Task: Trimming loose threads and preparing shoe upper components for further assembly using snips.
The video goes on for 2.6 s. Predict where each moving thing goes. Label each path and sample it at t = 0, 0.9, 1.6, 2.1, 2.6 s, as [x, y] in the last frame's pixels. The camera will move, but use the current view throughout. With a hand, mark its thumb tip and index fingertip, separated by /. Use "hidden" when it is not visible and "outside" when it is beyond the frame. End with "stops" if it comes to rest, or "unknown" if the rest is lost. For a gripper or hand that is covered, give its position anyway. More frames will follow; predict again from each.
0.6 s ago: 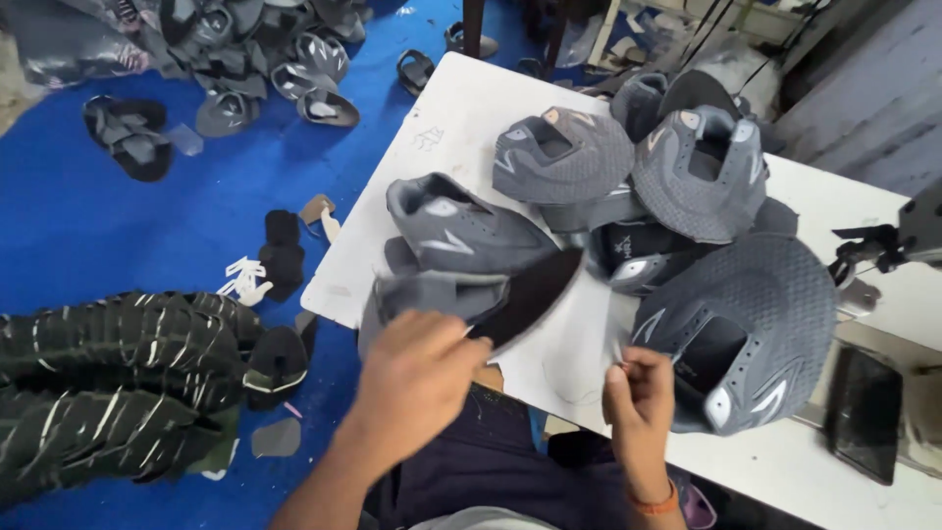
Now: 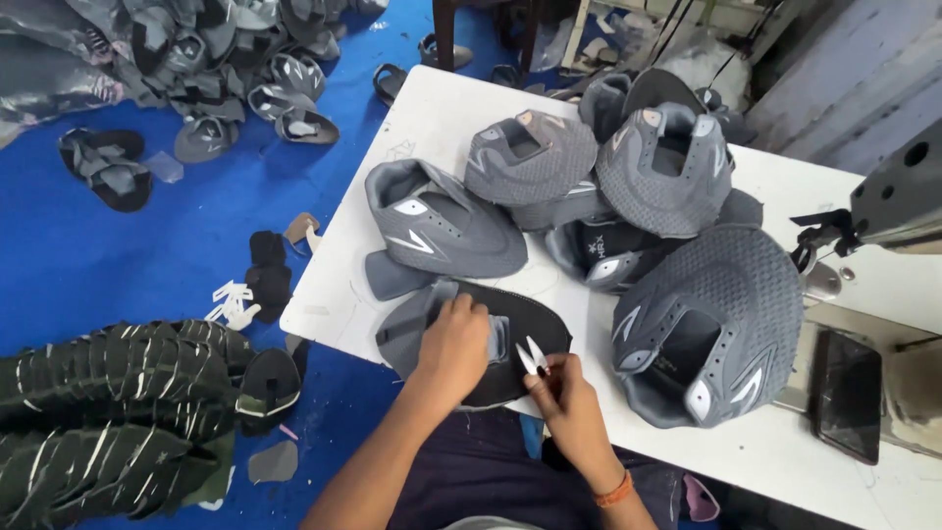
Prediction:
grey shoe upper with black lining: [477, 343] [463, 340] [464, 338] [461, 338] [459, 331]
metal thread snips: [536, 361] [497, 356] [504, 343] [505, 340] [512, 335]
left hand: [480, 333]/[491, 314] [494, 329]/[489, 328] [483, 316]/[478, 320] [492, 321]/[486, 321] [451, 373]/[471, 355]
right hand: [533, 375]/[549, 364] [501, 365]/[518, 362] [504, 352]/[523, 338] [504, 348]/[520, 342] [512, 346]/[525, 339]

